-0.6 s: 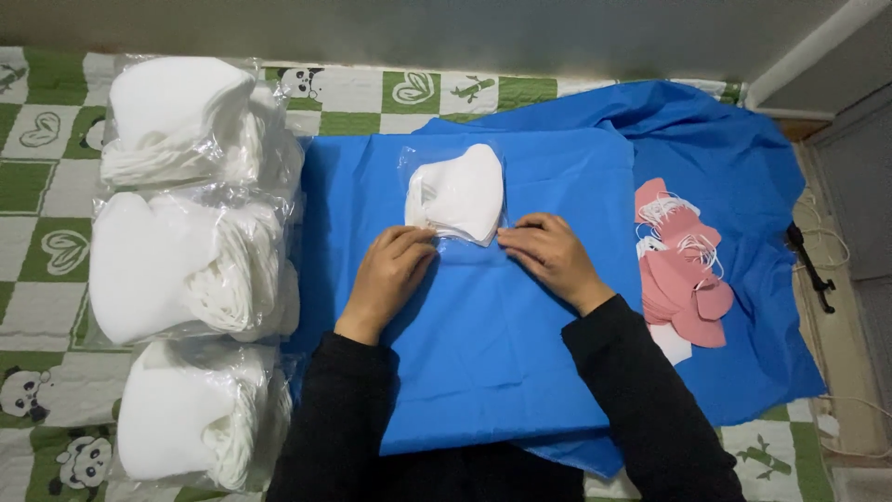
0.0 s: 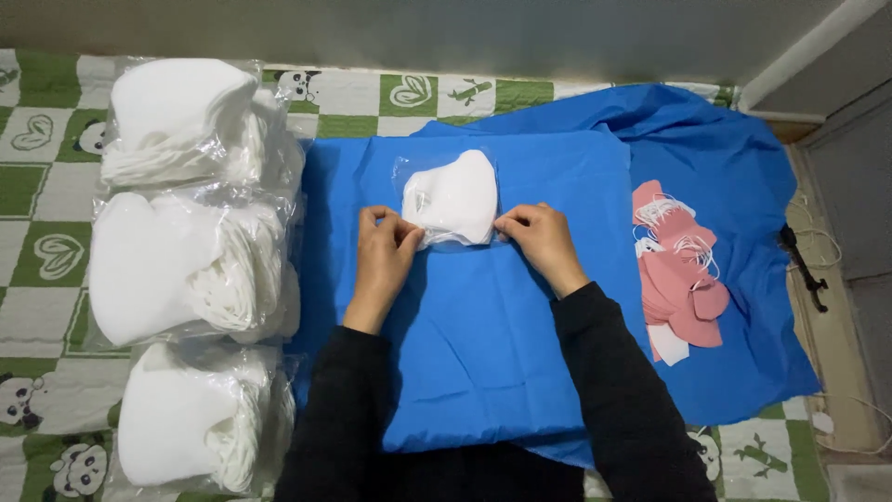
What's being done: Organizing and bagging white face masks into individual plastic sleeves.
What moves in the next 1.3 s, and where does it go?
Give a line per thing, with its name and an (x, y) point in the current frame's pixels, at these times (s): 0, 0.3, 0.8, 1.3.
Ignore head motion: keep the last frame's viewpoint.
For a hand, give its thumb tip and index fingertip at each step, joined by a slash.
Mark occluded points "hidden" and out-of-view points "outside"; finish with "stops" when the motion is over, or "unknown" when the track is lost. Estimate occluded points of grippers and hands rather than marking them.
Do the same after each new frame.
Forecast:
white face masks in a clear plastic sleeve: (450, 201) (448, 199) (452, 202) (466, 221)
left hand: (420, 234)/(411, 238) (419, 238)/(405, 230) (419, 245)/(393, 194) (448, 248)/(410, 194)
right hand: (499, 223)/(497, 231) (494, 231)/(500, 218) (499, 232)/(500, 226) (515, 250)/(523, 238)

